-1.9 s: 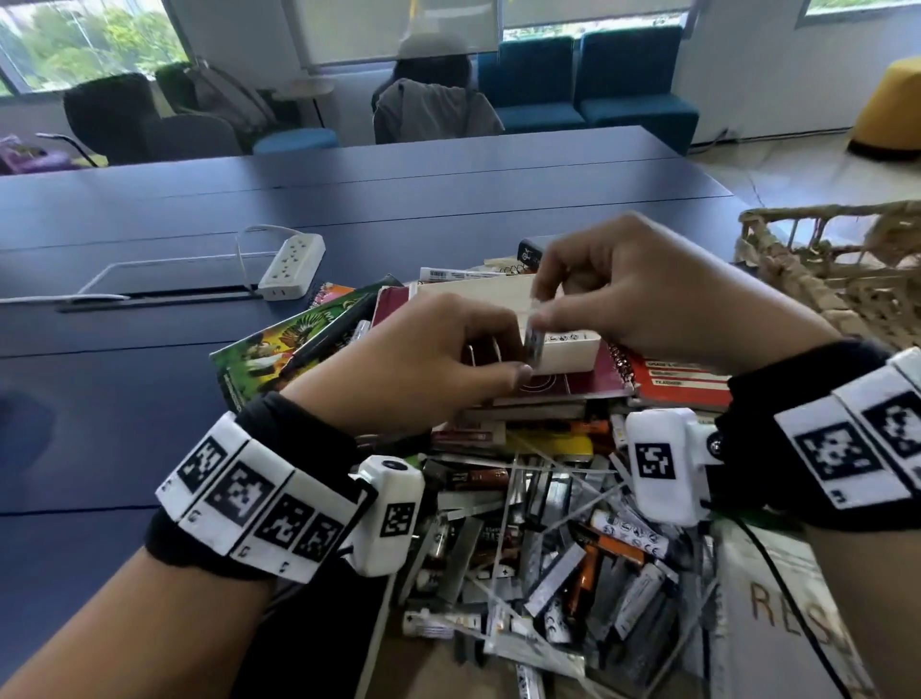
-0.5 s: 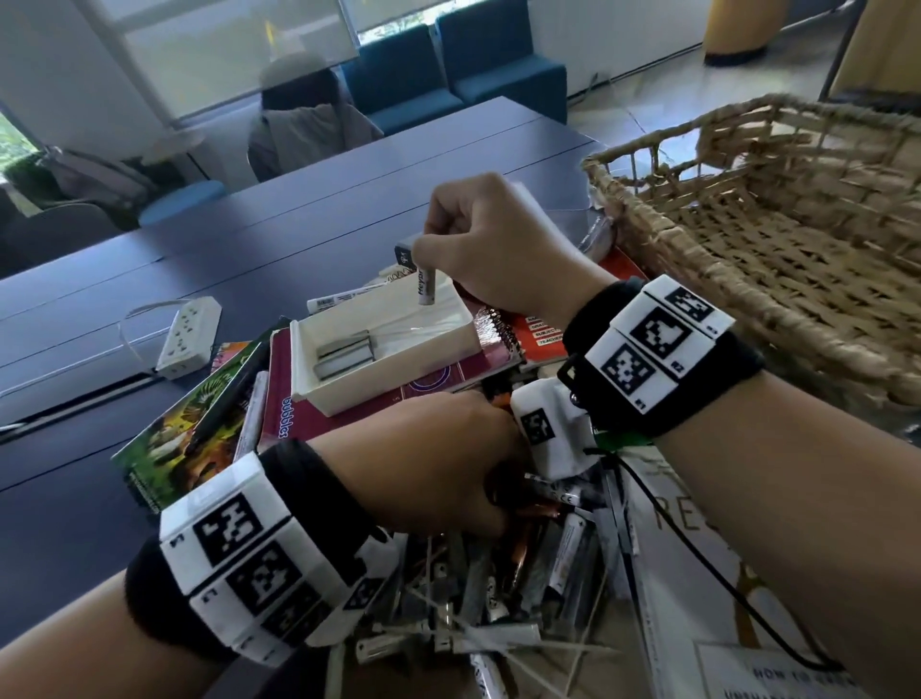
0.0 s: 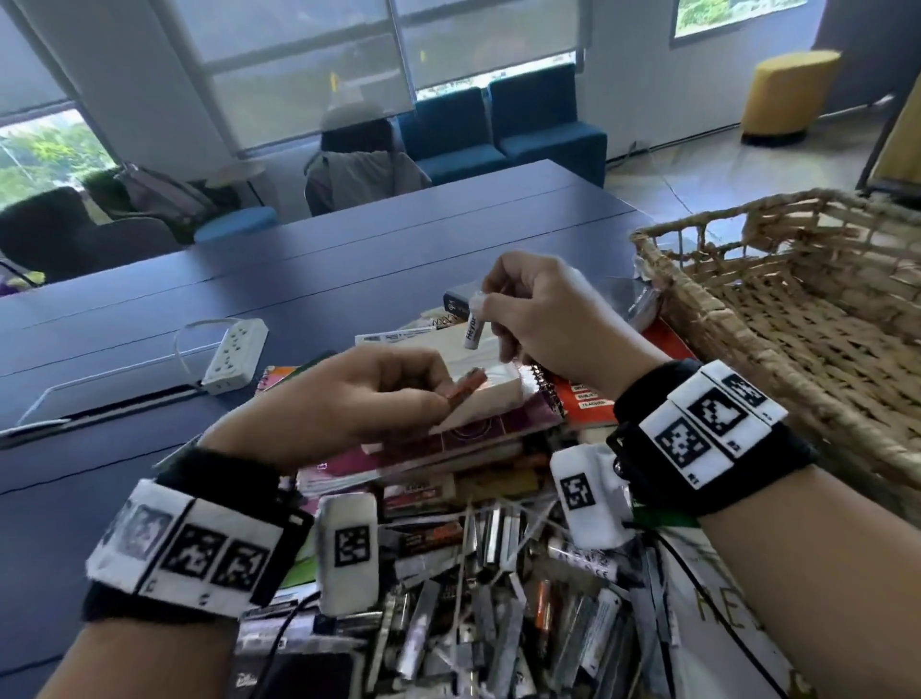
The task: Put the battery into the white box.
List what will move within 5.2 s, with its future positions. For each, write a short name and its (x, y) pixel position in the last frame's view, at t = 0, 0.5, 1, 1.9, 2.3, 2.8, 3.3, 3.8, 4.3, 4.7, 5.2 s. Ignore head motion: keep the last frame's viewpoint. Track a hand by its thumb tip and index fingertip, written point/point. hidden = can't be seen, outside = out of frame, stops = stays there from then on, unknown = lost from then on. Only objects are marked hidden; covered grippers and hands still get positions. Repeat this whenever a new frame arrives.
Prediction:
white battery: (473, 330) (463, 353) (466, 355) (468, 366) (477, 374) (461, 386) (475, 384) stops
orange and black battery: (465, 386) (424, 335) (425, 329) (408, 359) (414, 369) (429, 353) (431, 359) (459, 376) (468, 375) stops
left hand: (452, 411)/(441, 423) (426, 359)/(411, 370) (435, 353)/(425, 299) (429, 355)/(419, 356) (433, 357)/(432, 359) (416, 338)/(427, 338) (433, 351)/(428, 351) (419, 359)/(423, 350) (418, 354)/(426, 354) (421, 349)/(431, 352) (439, 419)/(431, 432)
right hand: (474, 303)/(485, 312) (455, 327)/(470, 332) (457, 331)/(472, 337) (453, 340)/(470, 343) (463, 359)/(474, 357) (460, 372)/(457, 386) (433, 361)/(428, 358) (474, 360)/(451, 369) (472, 359)/(445, 373) (443, 370)/(441, 381) (444, 464)/(447, 463)

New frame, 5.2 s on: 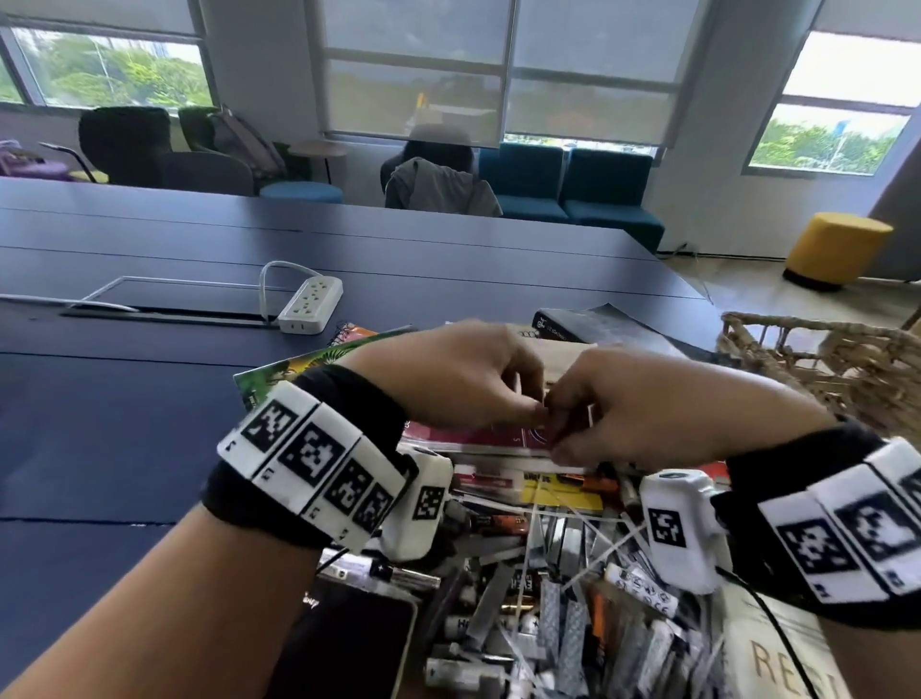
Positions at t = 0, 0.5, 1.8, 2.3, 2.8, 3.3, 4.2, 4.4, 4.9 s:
strip of staples: hidden hidden hidden (587, 464) (609, 404) (598, 361) (518, 350) (502, 350) (481, 379)
strip of staples: hidden hidden hidden hidden hidden (549, 383) (482, 375) (482, 375) hidden
left hand: (552, 412)/(538, 421) (535, 507)/(528, 498) (553, 474)/(548, 476) (569, 511)/(564, 504) (595, 520)/(563, 496) (551, 370)/(539, 379) (476, 361)/(487, 349) (466, 360)/(482, 350) (458, 359)/(478, 345)
right hand: (543, 454)/(547, 454) (571, 539)/(557, 505) (568, 544)/(585, 516) (601, 456)/(618, 450) (618, 384)/(614, 377) (619, 345)/(607, 354) (538, 345)/(528, 342) (521, 343)/(513, 341) (496, 371)/(488, 359)

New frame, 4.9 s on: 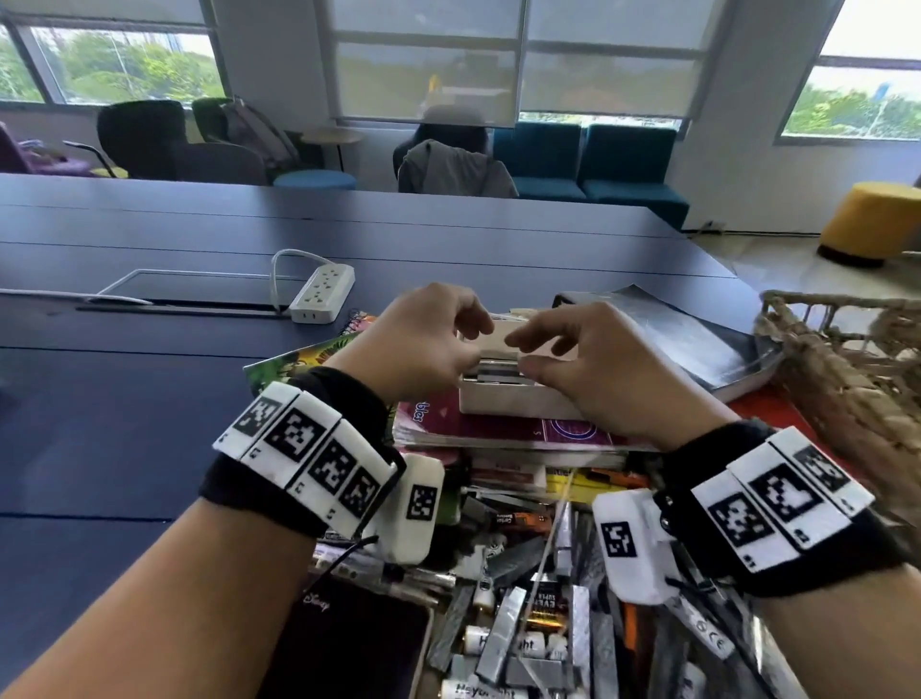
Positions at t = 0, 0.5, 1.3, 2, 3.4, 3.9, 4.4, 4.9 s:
white zip tie: (624, 511) (624, 511) (636, 470) (647, 433) (608, 287) (601, 298) (577, 318) hidden
white zip tie: (547, 548) (547, 548) (547, 548) (555, 588) (523, 296) (503, 308) stops
left hand: (472, 345)/(493, 330) (492, 349)/(514, 331) (560, 499)/(548, 499) (584, 506)/(557, 501) (500, 286)/(501, 293) (485, 297)/(486, 301) (492, 297)/(494, 303) (494, 299)/(495, 304)
right hand: (513, 358)/(505, 345) (579, 444)/(588, 451) (600, 491)/(599, 487) (628, 340)/(644, 360) (664, 266)/(666, 266) (650, 277)/(653, 281) (594, 314)/(594, 315) (606, 312)/(601, 297)

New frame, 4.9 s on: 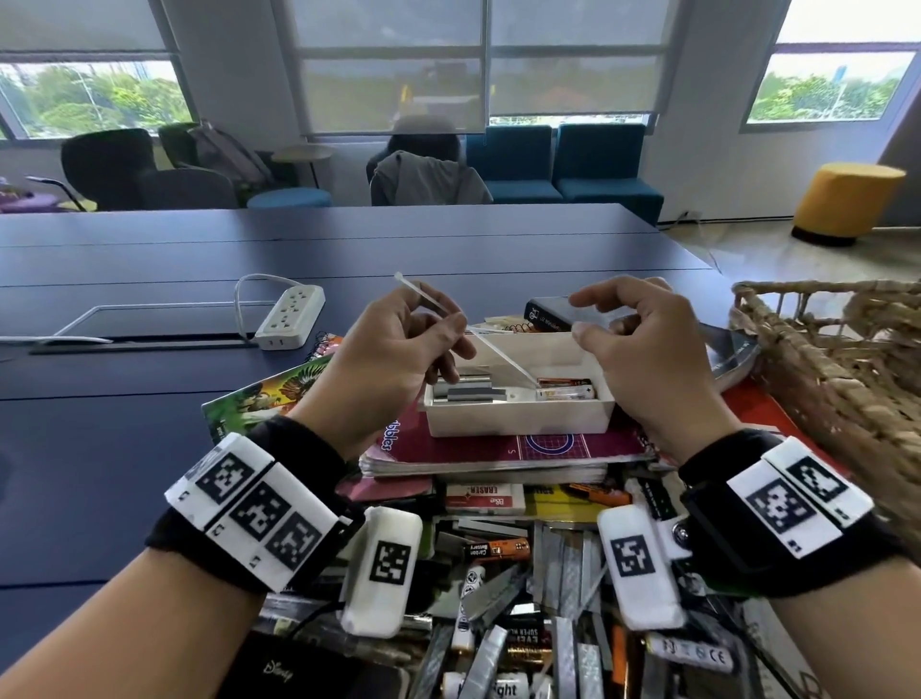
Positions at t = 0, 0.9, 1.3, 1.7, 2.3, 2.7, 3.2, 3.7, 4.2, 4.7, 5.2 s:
white zip tie: hidden hidden hidden hidden hidden hidden hidden (482, 305) (498, 330) hidden hidden
white zip tie: (469, 330) (494, 274) (517, 338) hidden hidden hidden (486, 338) (501, 336) (458, 230) (452, 220) (517, 278)
left hand: (457, 316)/(459, 321) (460, 293)/(456, 284) (464, 359)/(479, 326) (460, 374)/(475, 338) (457, 371)/(478, 357) (460, 367)/(478, 354) (463, 369)/(480, 359) (477, 351)/(496, 369) (438, 305)/(464, 294) (435, 298)/(462, 283) (461, 333)/(493, 343)
right hand: (575, 320)/(569, 305) (573, 296)/(567, 308) (581, 326)/(588, 344) (562, 320)/(563, 329) (525, 370)/(515, 398) (537, 357)/(534, 382) (533, 343)/(523, 359) (557, 325)/(523, 332) (578, 324)/(546, 345) (532, 356)/(523, 376) (558, 276)/(549, 204)

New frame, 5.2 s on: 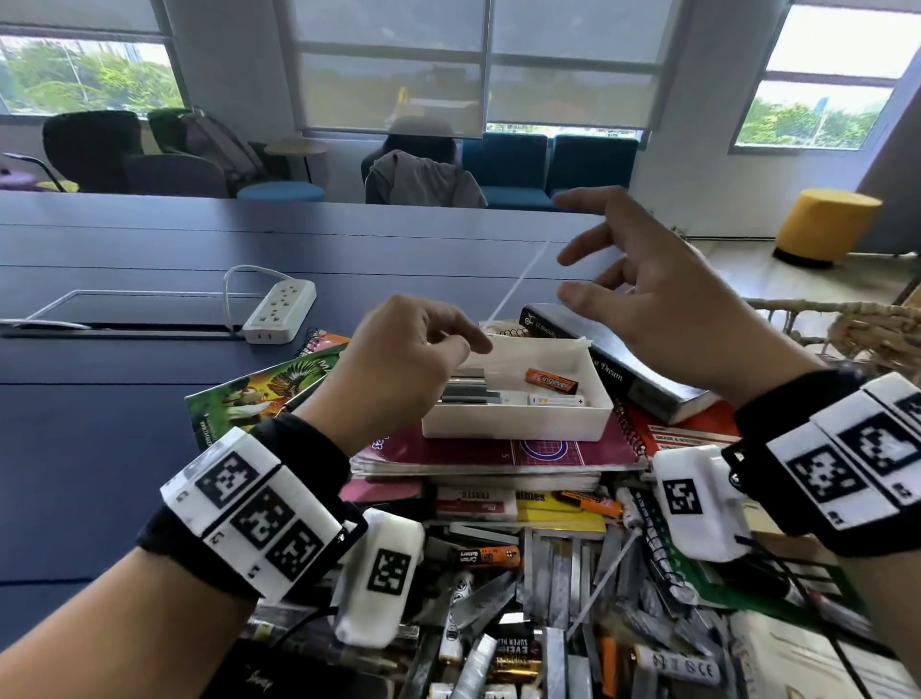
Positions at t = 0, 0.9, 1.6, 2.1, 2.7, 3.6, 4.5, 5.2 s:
white zip tie: (518, 282) (547, 330) hidden hidden hidden hidden hidden hidden
orange and black battery: (489, 555) (489, 555) (489, 555) (489, 555) (489, 555) (489, 555) hidden (535, 414)
orange and black battery: (591, 504) (591, 504) (591, 504) (591, 504) (591, 504) (591, 504) hidden (555, 334)
left hand: (458, 335)/(490, 347) (451, 333)/(480, 332) (449, 358)/(476, 347) (447, 361)/(475, 349) (450, 363)/(478, 351) (532, 484)/(527, 500) (511, 592)/(493, 556) (536, 428)/(525, 425)
right hand: (559, 282)/(553, 210) (567, 317)/(569, 326) (571, 339)/(561, 338) (575, 333)/(584, 335) (583, 330)/(577, 326) (558, 422)/(584, 435) (579, 544)/(562, 498) (572, 356)/(578, 351)

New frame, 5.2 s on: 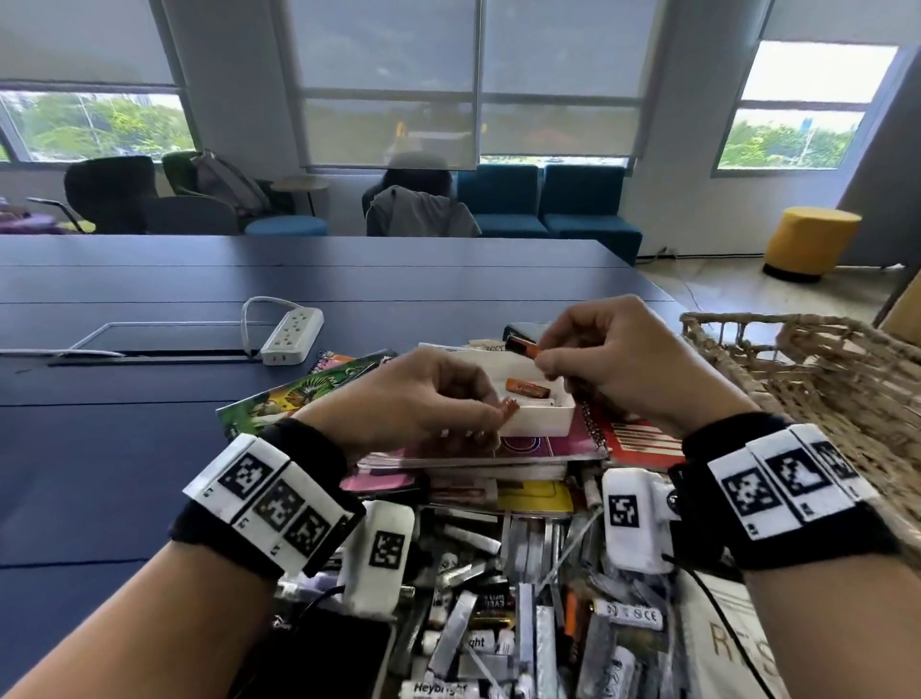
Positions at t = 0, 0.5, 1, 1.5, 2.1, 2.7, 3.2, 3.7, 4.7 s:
orange and black battery: (507, 411) (487, 357) (493, 374) (492, 374) (484, 357) (533, 375) stops
orange and black battery: (524, 346) (540, 377) (530, 383) (521, 389) (524, 389) stops
left hand: (505, 420)/(498, 420) (492, 352)/(499, 337) (502, 367)/(502, 355) (500, 367)/(501, 355) (494, 352)/(475, 343) (490, 378)/(488, 359) (490, 376)/(487, 362) (491, 378)/(489, 367) (514, 363)/(518, 360)
right hand: (536, 363)/(541, 359) (538, 368)/(535, 363) (514, 387)/(504, 383) (531, 383)/(511, 379) (488, 378)/(490, 349) (548, 368)/(542, 367) (542, 377)/(518, 387) (510, 387)/(493, 395) (559, 361)/(525, 376)

